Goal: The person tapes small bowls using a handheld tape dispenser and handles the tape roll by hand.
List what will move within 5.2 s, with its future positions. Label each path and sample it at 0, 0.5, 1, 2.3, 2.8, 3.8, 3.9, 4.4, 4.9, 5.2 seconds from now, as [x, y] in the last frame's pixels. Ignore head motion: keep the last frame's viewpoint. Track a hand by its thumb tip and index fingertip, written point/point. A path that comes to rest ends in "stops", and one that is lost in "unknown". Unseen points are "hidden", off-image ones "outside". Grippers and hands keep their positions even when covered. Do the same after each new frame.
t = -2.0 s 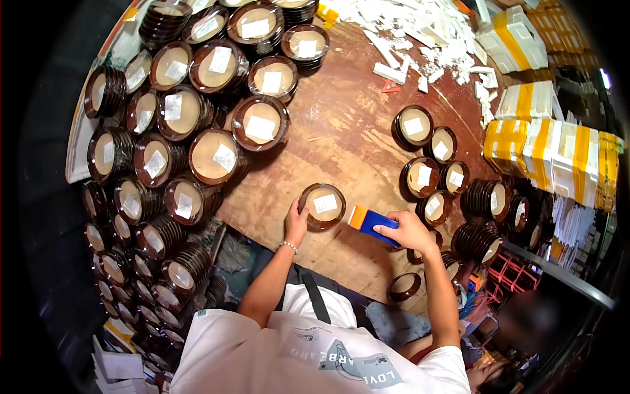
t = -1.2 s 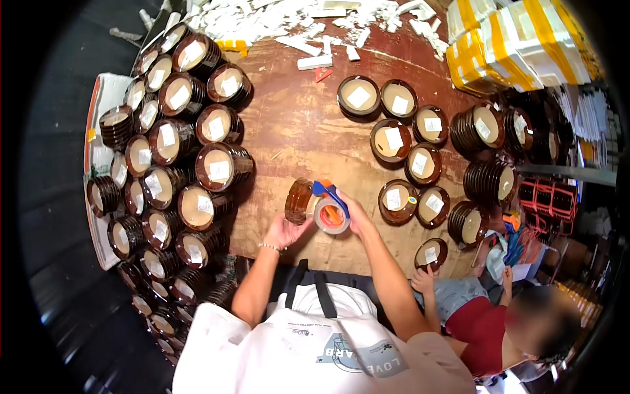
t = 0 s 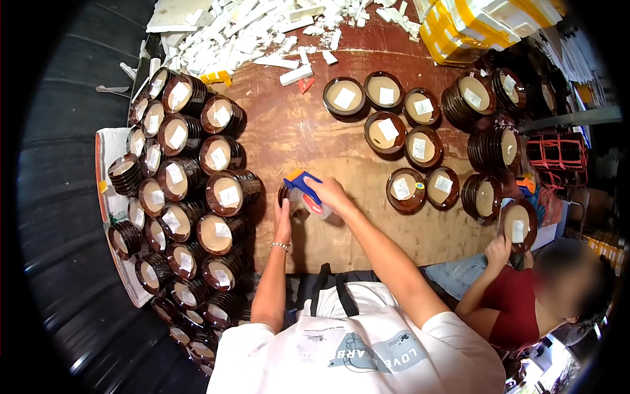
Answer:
blue and orange tape dispenser: [306, 192] [328, 207] [346, 249] [347, 214] [355, 205] [259, 209] [248, 222] [321, 253] [326, 270] [343, 295]
stack of brown bowls: [291, 200] [311, 206] [319, 209] [295, 198] [303, 205] [233, 328] [223, 347] [185, 326] stops
left hand: [284, 195]/[280, 191] [304, 191]/[297, 201] [299, 204]/[316, 203] [291, 201]/[284, 194] [306, 211]/[293, 204] [252, 340]/[238, 339] [241, 353]/[219, 353] [195, 329]/[190, 326] [193, 328]/[192, 326] [208, 290]/[205, 285]
right hand: [306, 178]/[312, 191] [330, 199]/[327, 214] [347, 243]/[351, 257] [344, 207]/[354, 216] [350, 209]/[363, 210] [402, 261]/[412, 214] [256, 250]/[266, 231] [314, 261]/[322, 242] [343, 259]/[329, 258] [364, 286]/[345, 286]

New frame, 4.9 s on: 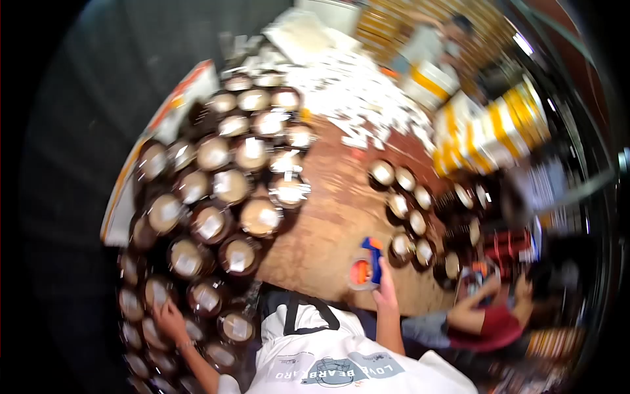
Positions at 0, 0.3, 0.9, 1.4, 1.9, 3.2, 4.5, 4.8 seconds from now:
blue and orange tape dispenser: [367, 266] [365, 297] [413, 308] [391, 280] [379, 275] [395, 254] [365, 252] [390, 249]
stack of brown bowls with round sticker: [401, 247] [401, 247] [393, 248] [348, 260] [366, 244] [353, 258] [335, 249] [347, 249]
left hand: [168, 301]/[166, 299] [263, 249]/[263, 244] [386, 249]/[386, 246] [339, 259]/[336, 250] [369, 256]/[365, 266] [338, 258]/[333, 251] [337, 252]/[341, 253] [349, 254]/[354, 253]
right hand: [386, 256]/[373, 256] [382, 291]/[367, 290] [427, 308]/[419, 305] [394, 280]/[392, 281] [384, 276]/[383, 272] [400, 252]/[400, 253] [363, 254]/[370, 256] [393, 252]/[396, 248]

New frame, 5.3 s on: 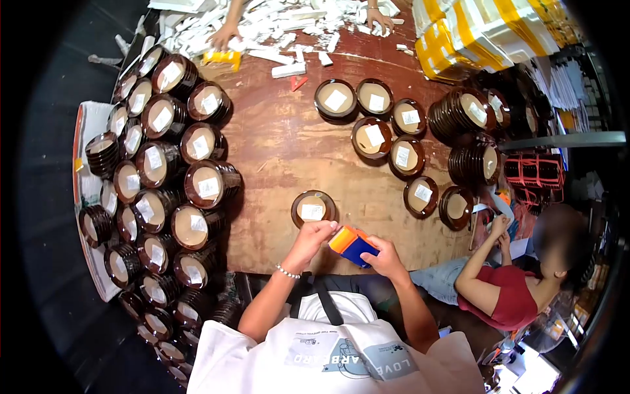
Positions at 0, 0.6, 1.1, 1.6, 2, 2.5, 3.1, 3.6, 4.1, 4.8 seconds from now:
blue and orange tape dispenser: [353, 246] [374, 229] [364, 243] [367, 243] [370, 235] [333, 207] [325, 194] [320, 192] [326, 184] [306, 173]
stack of brown bowls with round sticker: [313, 211] [313, 211] [313, 211] [312, 211] [314, 208] [303, 191] [299, 188] [296, 187] [299, 180] [291, 178]
left hand: [332, 220]/[342, 227] [264, 191]/[266, 197] [289, 196]/[288, 195] [284, 201]/[291, 196] [298, 207]/[298, 202] [290, 199]/[302, 203] [289, 189]/[289, 180] [287, 185]/[286, 180] [300, 171]/[295, 172] [293, 178]/[281, 163]
right hand: [358, 254]/[359, 239] [380, 230]/[385, 227] [368, 244]/[372, 237] [372, 243]/[377, 239] [374, 235]/[380, 236] [345, 198]/[339, 211] [331, 174]/[324, 186] [324, 169]/[317, 178] [333, 168]/[325, 179] [309, 158]/[313, 173]

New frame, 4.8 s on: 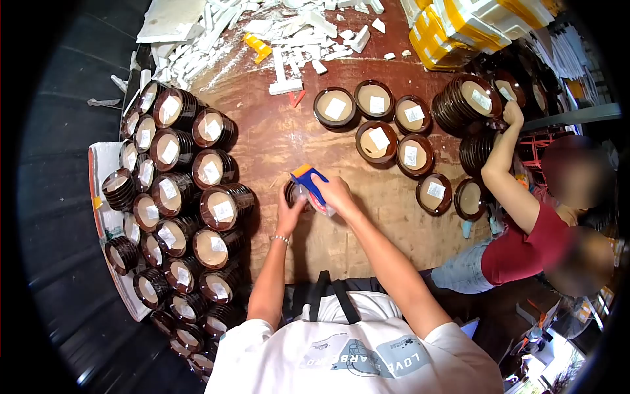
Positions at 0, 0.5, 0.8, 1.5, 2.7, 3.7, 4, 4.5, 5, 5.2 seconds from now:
blue and orange tape dispenser: [312, 187] [338, 242] [350, 255] [371, 241] [354, 240] [327, 228] [329, 221] [351, 245] [395, 287] [402, 294]
stack of brown bowls with round sticker: [297, 195] [304, 206] [309, 224] [320, 228] outside outside outside hidden hidden hidden
left hand: [301, 194]/[289, 180] [286, 203]/[300, 203] [294, 226]/[310, 224] [307, 233]/[320, 226] outside outside outside/[277, 391] [225, 352]/[219, 350] [367, 155]/[355, 152] [365, 144]/[364, 140]
right hand: [313, 173]/[320, 186] [340, 236]/[347, 248] [353, 254]/[362, 256] [368, 243]/[381, 247] [349, 234]/[352, 225] [315, 226]/[329, 220] [319, 216]/[332, 222] [353, 231]/[350, 239] [408, 281]/[398, 282] [417, 290]/[407, 290]

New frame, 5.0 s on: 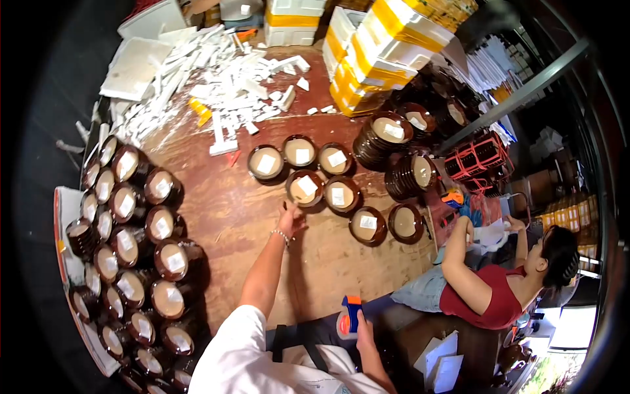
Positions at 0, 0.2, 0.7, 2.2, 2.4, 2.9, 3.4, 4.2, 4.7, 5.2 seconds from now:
blue and orange tape dispenser: [349, 316] [359, 322] [320, 292] [309, 317] [302, 327] [286, 354] [331, 314] [287, 311] [294, 312] [294, 310]
stack of brown bowls with dark mark: [304, 188] [303, 190] [283, 285] stops
left hand: [298, 201]/[288, 201] [297, 194]/[296, 191] [277, 290]/[272, 285] [259, 309]/[266, 310] [255, 336]/[258, 314] [256, 355]/[255, 344] [211, 299]/[217, 303] [240, 292]/[240, 295] [259, 284]/[258, 287] [266, 289]/[264, 280]
right hand: [360, 308]/[352, 312] [372, 315]/[364, 318] [327, 290]/[330, 289] [311, 320]/[316, 310] [311, 340]/[312, 319] [316, 370]/[312, 342] [334, 318]/[338, 307] [286, 312]/[299, 303] [294, 314]/[306, 306] [296, 310]/[308, 307]

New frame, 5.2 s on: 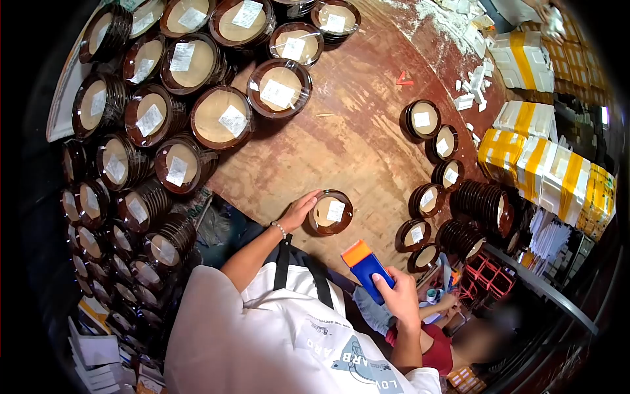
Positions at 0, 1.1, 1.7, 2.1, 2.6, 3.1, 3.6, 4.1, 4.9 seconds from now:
blue and orange tape dispenser: [368, 270] [358, 272] [365, 251] [354, 206] [359, 183] [394, 241] [386, 252] [388, 257] [371, 239]
stack of brown bowls with dark mark: [330, 213] [329, 213] [325, 201] [330, 183] [338, 168] [342, 197] [355, 218] [343, 219] [347, 215]
left hand: [315, 202]/[318, 190] [324, 200]/[323, 187] [319, 203]/[318, 201] [317, 184]/[326, 192] [340, 181]/[328, 153] [327, 215]/[339, 208] [350, 232]/[365, 202] [335, 236]/[365, 213] [335, 231]/[361, 205]
right hand: [376, 274]/[381, 277] [365, 275]/[365, 269] [371, 253]/[369, 248] [362, 203]/[352, 201] [373, 170]/[360, 181] [403, 236]/[391, 246] [395, 249]/[392, 251] [397, 257]/[396, 262] [374, 241]/[375, 237]

